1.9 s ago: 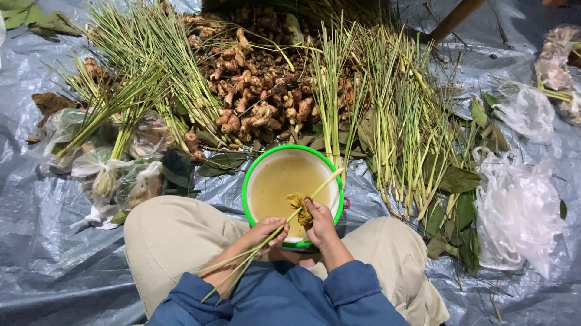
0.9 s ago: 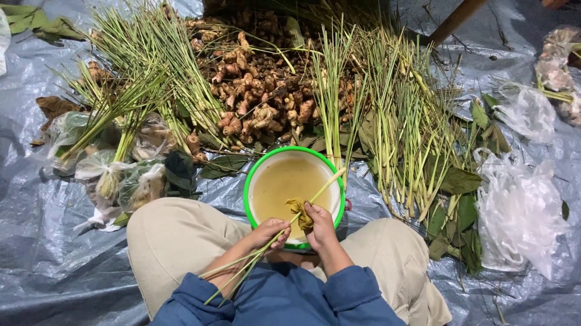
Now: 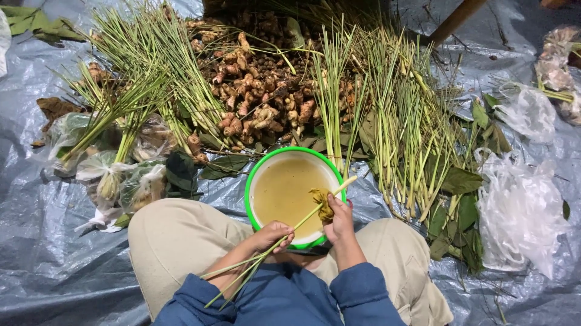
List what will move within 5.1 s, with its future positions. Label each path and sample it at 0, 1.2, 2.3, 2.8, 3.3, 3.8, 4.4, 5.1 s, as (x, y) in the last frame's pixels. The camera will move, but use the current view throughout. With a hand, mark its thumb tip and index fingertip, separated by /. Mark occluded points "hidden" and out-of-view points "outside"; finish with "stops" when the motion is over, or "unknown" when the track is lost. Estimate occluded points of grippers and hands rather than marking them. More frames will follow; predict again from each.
lemongrass stalk: (283, 237) (276, 240) (276, 240) (280, 239) (283, 241) (282, 242) (283, 238) (245, 250)
yellow cloth: (322, 204) (303, 211) (298, 217) (312, 209) (326, 204) (335, 200) (344, 197) (315, 204)
left hand: (292, 229)/(288, 240) (288, 228)/(287, 237) (289, 226)/(286, 236) (291, 230)/(286, 240) (292, 234)/(286, 243) (293, 236)/(286, 245) (291, 229)/(285, 242) (277, 212)/(287, 228)
right hand: (330, 195)/(326, 195) (310, 201)/(307, 206) (303, 205)/(302, 209) (318, 198)/(316, 202) (332, 193)/(331, 197) (343, 191)/(340, 191) (354, 190)/(350, 188) (326, 195)/(319, 195)

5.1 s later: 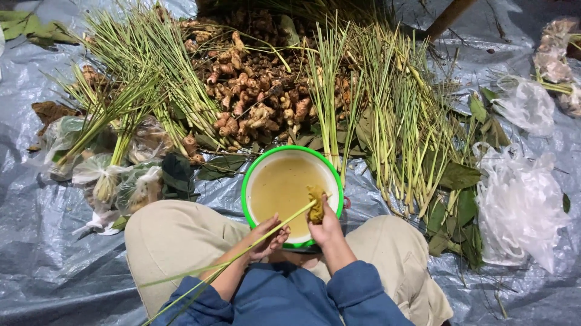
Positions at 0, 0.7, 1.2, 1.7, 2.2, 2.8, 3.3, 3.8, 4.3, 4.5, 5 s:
lemongrass stalk: (245, 251) (249, 255) (252, 255) (256, 257) stops
yellow cloth: (315, 204) (288, 223) (301, 213) (312, 207) (319, 204) (323, 203) (326, 201) (327, 201) (324, 199) (321, 199) (300, 211)
left hand: (277, 212)/(287, 228) (282, 218)/(281, 230) (287, 224)/(286, 234) (290, 226)/(287, 237) (291, 229)/(289, 239) (292, 230)/(289, 241) (292, 231)/(288, 241) (292, 232)/(289, 243) (291, 228)/(287, 241) stops
right hand: (326, 195)/(319, 195) (292, 213)/(292, 215) (305, 203)/(305, 206) (317, 197)/(315, 199) (324, 194)/(321, 195) (330, 193)/(326, 193) (334, 192)/(329, 193) (336, 191)/(334, 195) (339, 192)/(329, 193) (335, 193)/(326, 192) (308, 201)/(305, 206)

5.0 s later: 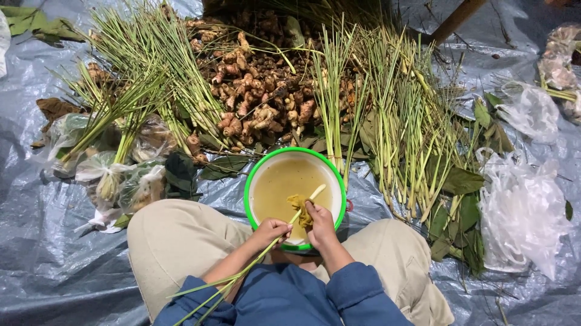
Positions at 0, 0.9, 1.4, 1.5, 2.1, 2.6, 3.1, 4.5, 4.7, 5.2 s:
yellow cloth: (301, 210) (294, 218) (306, 213) (309, 211) (317, 208) (322, 205) (324, 204) (306, 210) (296, 216) (290, 222)
right hand: (309, 200)/(306, 206) (298, 207)/(300, 213) (310, 202)/(311, 210) (313, 201)/(313, 207) (323, 196)/(320, 199) (329, 195)/(324, 196) (333, 194)/(327, 194) (315, 201)/(309, 204) (303, 205)/(299, 209) (295, 212)/(292, 213)

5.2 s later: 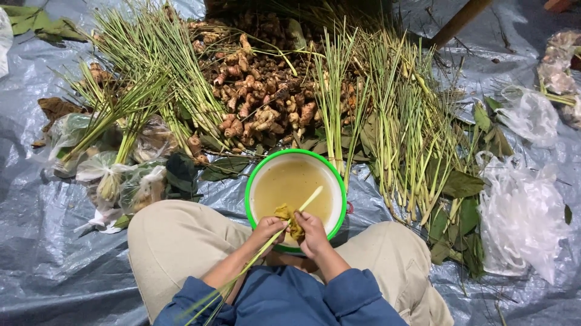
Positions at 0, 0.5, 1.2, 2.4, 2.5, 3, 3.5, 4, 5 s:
yellow cloth: (290, 222) (298, 216) (317, 208) (330, 204) (329, 205) (326, 205) (321, 207) (296, 223) (308, 217)
left hand: (285, 223)/(284, 228) (287, 224)/(287, 233) (290, 229)/(287, 239) (292, 237)/(291, 245) (293, 238)/(292, 245) (292, 239)/(292, 245) (291, 237)/(293, 244) (289, 228)/(290, 234) (292, 232)/(294, 237)
right hand: (296, 212)/(293, 214) (304, 206)/(303, 209) (322, 199)/(320, 198) (338, 195)/(332, 191) (337, 195)/(331, 191) (338, 191)/(325, 190) (332, 197)/(322, 198) (302, 210)/(297, 216) (314, 202)/(310, 209)

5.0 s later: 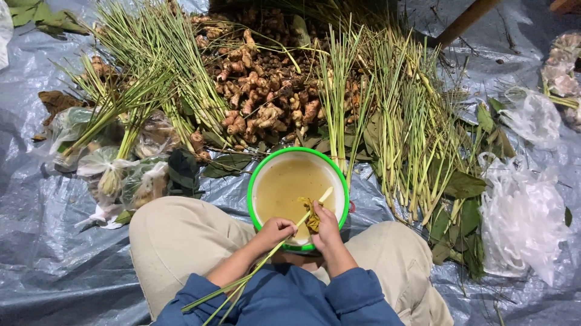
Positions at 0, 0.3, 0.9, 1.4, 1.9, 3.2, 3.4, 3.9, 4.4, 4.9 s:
yellow cloth: (310, 216) (312, 214) (315, 213) (315, 213) (311, 216) (331, 206) (330, 206) (313, 208) (295, 228) (306, 219)
left hand: (294, 230)/(296, 236) (296, 229)/(299, 233) (272, 215)/(254, 194) (286, 217)/(297, 218) (296, 228)/(295, 236) (299, 233)/(294, 242) (298, 230)/(293, 240) (292, 226)/(289, 234) (288, 222)/(284, 233) (290, 227)/(285, 239)
right hand: (317, 201)/(313, 208) (319, 200)/(315, 207) (324, 200)/(316, 204) (323, 200)/(317, 205) (318, 202)/(316, 210) (344, 194)/(333, 194) (345, 195)/(333, 193) (321, 199)/(315, 205) (294, 217)/(298, 224) (311, 209)/(306, 214)

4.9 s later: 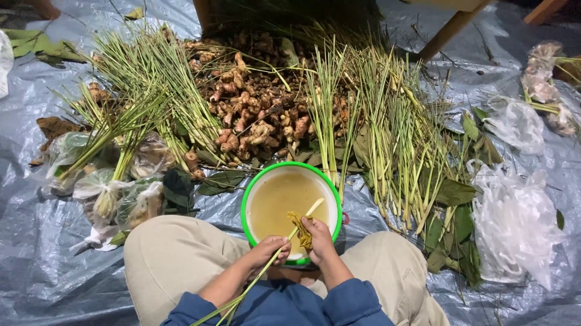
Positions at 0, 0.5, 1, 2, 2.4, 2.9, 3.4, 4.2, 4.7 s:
lemongrass stalk: (268, 264) (267, 269) (268, 269) (263, 246) (282, 152) (341, 120) (347, 125) (336, 132) (336, 133)
yellow cloth: (301, 230) (314, 224) (321, 220) (328, 215) (305, 224) (331, 215) (362, 203) (355, 203) (354, 203)
left hand: (286, 239)/(282, 251) (291, 243)/(285, 254) (291, 245)/(286, 256) (291, 232)/(299, 217) (302, 196)/(307, 190) (337, 171)/(334, 147) (343, 172)/(340, 156) (328, 169)/(326, 157) (330, 173)/(325, 160)
right hand: (306, 219)/(301, 224) (319, 213)/(313, 217) (326, 208)/(319, 209) (338, 203)/(327, 204) (314, 209)/(304, 214) (329, 208)/(332, 222) (369, 194)/(370, 215) (360, 194)/(364, 212) (360, 195)/(363, 211)

